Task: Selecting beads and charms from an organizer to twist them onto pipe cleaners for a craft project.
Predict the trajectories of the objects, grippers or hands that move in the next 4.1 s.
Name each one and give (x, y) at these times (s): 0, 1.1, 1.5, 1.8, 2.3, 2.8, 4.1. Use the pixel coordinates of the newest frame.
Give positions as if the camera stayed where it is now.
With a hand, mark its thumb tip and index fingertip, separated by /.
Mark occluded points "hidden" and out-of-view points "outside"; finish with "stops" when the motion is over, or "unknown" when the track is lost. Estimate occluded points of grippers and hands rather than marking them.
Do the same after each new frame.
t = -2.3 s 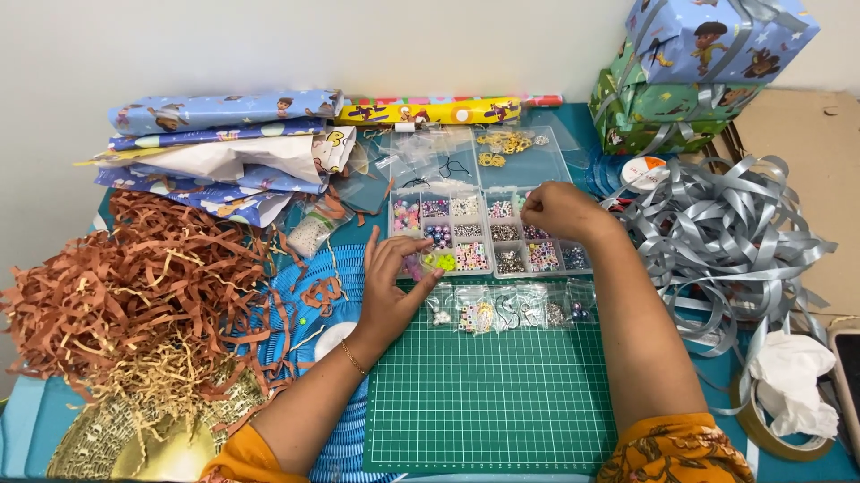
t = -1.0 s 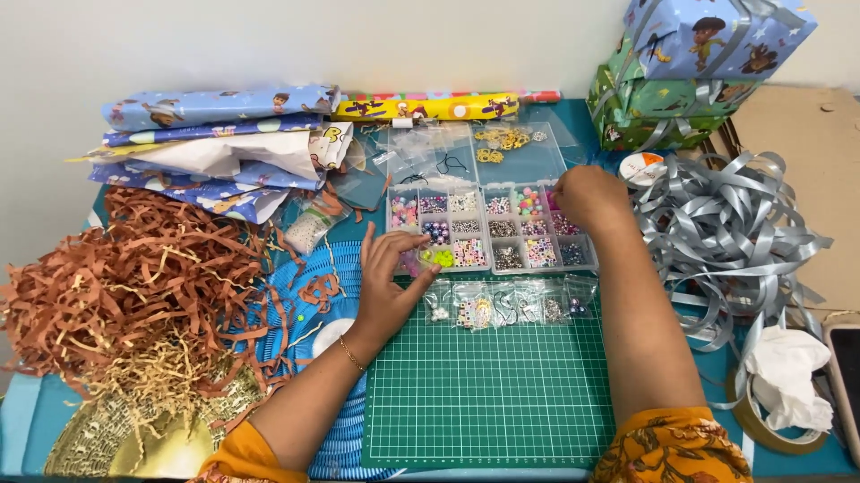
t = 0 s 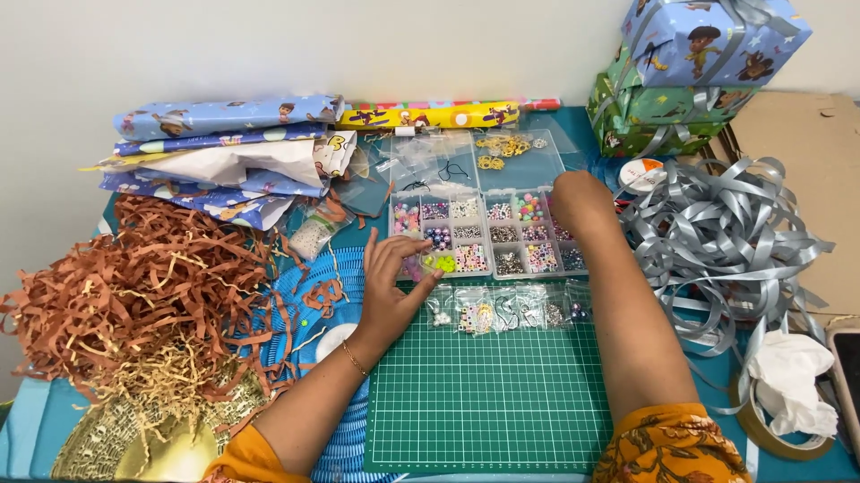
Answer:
small clear bag of pink beads: (417, 268) (426, 272) (425, 268) (422, 268) (433, 288) stops
left hand: (441, 271)/(429, 246) (451, 281)/(438, 252) (451, 279)/(438, 248) (447, 276)/(437, 247) (460, 299)/(447, 262) (457, 292)/(446, 260) (455, 286)/(444, 258)
right hand: (563, 206)/(565, 207) (451, 267)/(446, 258) (451, 250)/(444, 244) outside/(479, 460) (467, 304)/(454, 287) (593, 193)/(590, 178) (459, 273)/(456, 265)

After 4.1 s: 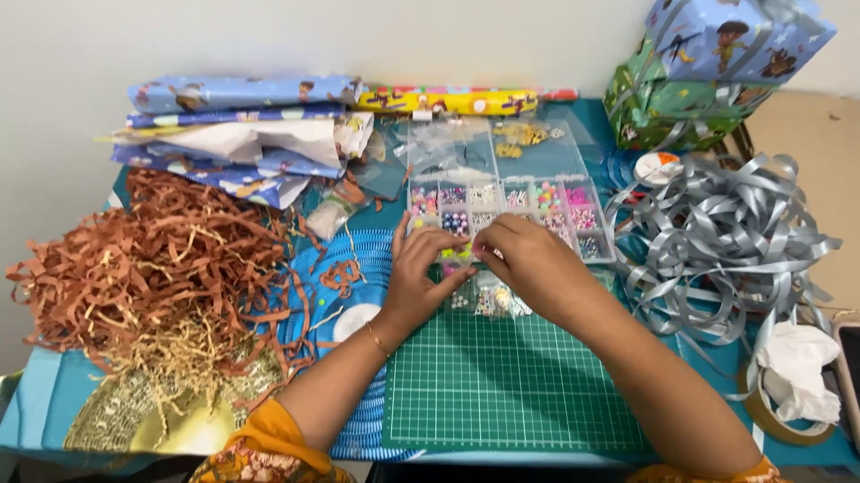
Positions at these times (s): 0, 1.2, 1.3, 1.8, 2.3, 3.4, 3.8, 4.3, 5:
small clear bag of pink beads: (456, 264) (444, 253) (446, 255) (452, 255) (453, 261) (444, 253) (436, 248) (440, 246) (445, 249)
left hand: (478, 268)/(467, 240) (469, 257)/(453, 229) (468, 257)/(457, 231) (475, 268)/(461, 232) (483, 271)/(464, 238) (468, 261)/(455, 231) (462, 258)/(443, 227) (465, 259)/(447, 223) (450, 243)/(447, 242)
right hand: (484, 255)/(481, 247) (468, 253)/(468, 236) (459, 265)/(460, 249) (455, 258)/(458, 252) (583, 191)/(579, 193) (562, 181)/(555, 170) (450, 240)/(442, 229) (453, 248)/(452, 251) (464, 246)/(464, 245)

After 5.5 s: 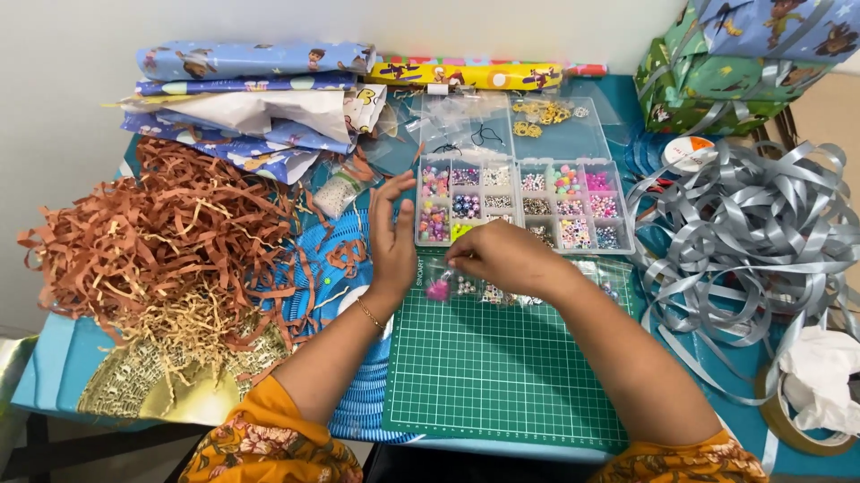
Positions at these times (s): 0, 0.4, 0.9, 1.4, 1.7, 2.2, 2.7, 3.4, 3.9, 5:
small clear bag for pink and white beads: hidden hidden hidden hidden (487, 176) (496, 263) (496, 262) (502, 259) (496, 268) (505, 270)
left hand: (403, 203)/(416, 187) (397, 203)/(413, 186) (438, 205)/(437, 202) (433, 208)/(433, 203) (467, 232)/(439, 192) (488, 255)/(492, 246) (494, 258)/(488, 226) (494, 269)/(493, 269) (495, 273)/(482, 277) (504, 283)/(507, 263)
right hand: (458, 266)/(452, 268) (438, 293)/(437, 280) (461, 140)/(457, 133) (434, 108)/(433, 112) (500, 183)/(495, 178) (512, 268)/(504, 259) (515, 268)/(508, 262) (501, 276)/(505, 281) (504, 270)/(513, 284) (490, 289)/(491, 283)

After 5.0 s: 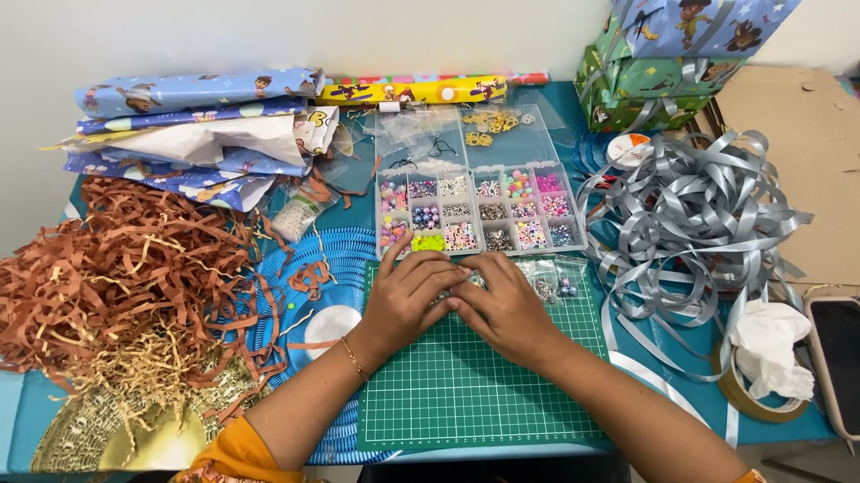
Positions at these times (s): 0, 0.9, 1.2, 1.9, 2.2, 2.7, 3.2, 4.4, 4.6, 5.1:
small clear bag for pink and white beads: (465, 280) (407, 238) (422, 250) (438, 268) (442, 273) (436, 278) (439, 276) (440, 269) stops
left hand: (465, 293)/(465, 274) (427, 247)/(405, 215) (442, 261)/(423, 227) (459, 278)/(445, 246) (461, 282)/(449, 252) (466, 290)/(453, 257) (467, 289)/(452, 257) (464, 283)/(447, 250) stops
right hand: (451, 301)/(453, 295) (563, 202)/(565, 206) (565, 209)/(563, 203) (561, 198)/(555, 191) (485, 243)/(474, 236) (460, 271)/(457, 268) (454, 266)/(447, 261) (559, 208)/(561, 203) stops

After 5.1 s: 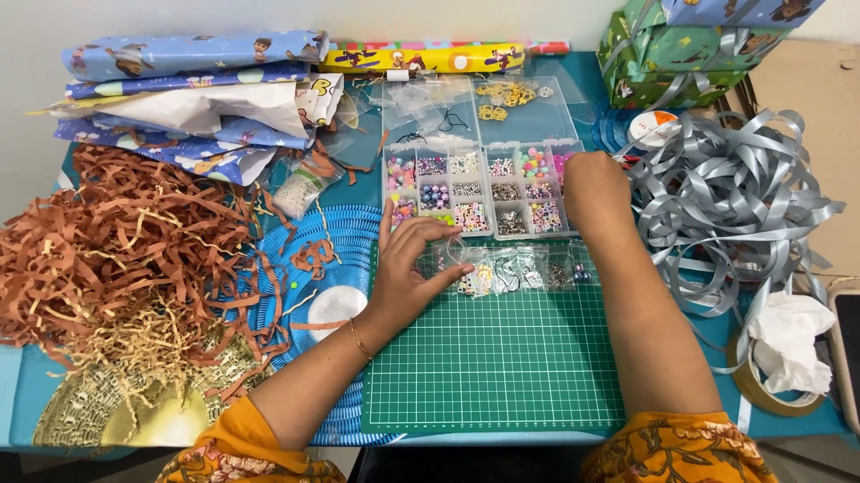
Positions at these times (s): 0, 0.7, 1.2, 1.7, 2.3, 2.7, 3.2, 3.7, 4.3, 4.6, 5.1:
small clear bag for pink and white beads: (451, 252) (446, 260) (445, 260) (448, 257) (448, 249) (448, 248) (448, 249) (453, 256) (452, 256) (454, 255) (420, 224)
left hand: (474, 267)/(458, 232) (475, 273)/(461, 241) (475, 275)/(461, 242) (475, 274)/(462, 237) (473, 263)/(458, 223) (472, 263)/(457, 222) (473, 264)/(458, 221) (474, 266)/(459, 236) (475, 271)/(460, 241) (476, 272)/(460, 241) (440, 236)/(417, 208)
right hand: (579, 190)/(576, 186) (472, 250)/(467, 249) (465, 257)/(462, 251) (461, 247)/(456, 240) (578, 189)/(580, 189) (581, 189)/(581, 190) (590, 187)/(587, 183) (469, 244)/(460, 238) (467, 247)/(456, 242) (471, 242)/(452, 246) (468, 266)/(460, 261)

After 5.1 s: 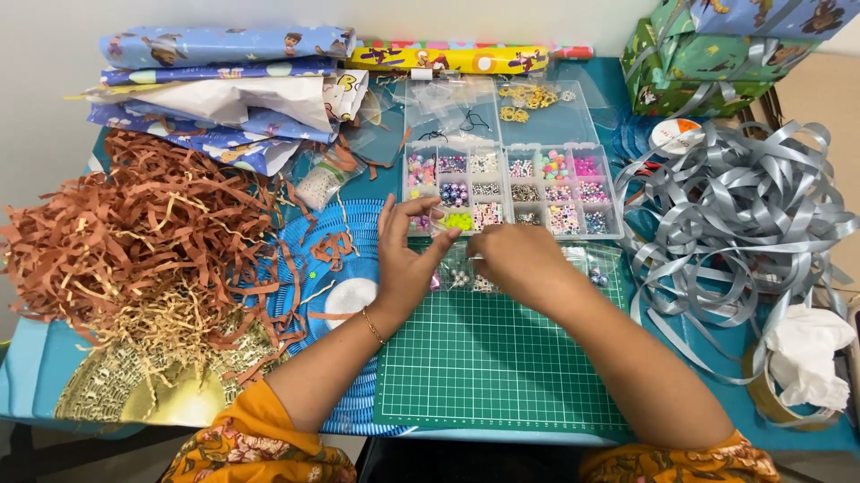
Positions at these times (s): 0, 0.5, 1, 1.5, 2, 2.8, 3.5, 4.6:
small clear bag for pink and white beads: (441, 219) (448, 222) (467, 245) (469, 245) (470, 246) (469, 252) (462, 239) (469, 246)
left hand: (460, 231)/(439, 203) (465, 236)/(443, 206) (491, 260)/(478, 222) (492, 259)/(479, 222) (491, 262)/(480, 223) (493, 264)/(477, 231) (484, 252)/(467, 217) (491, 258)/(477, 229)
right hand: (485, 264)/(477, 258) (487, 263)/(479, 259) (590, 194)/(590, 191) (600, 191)/(599, 191) (612, 194)/(609, 192) (484, 240)/(477, 232) (611, 190)/(606, 185) (522, 211)/(509, 201)

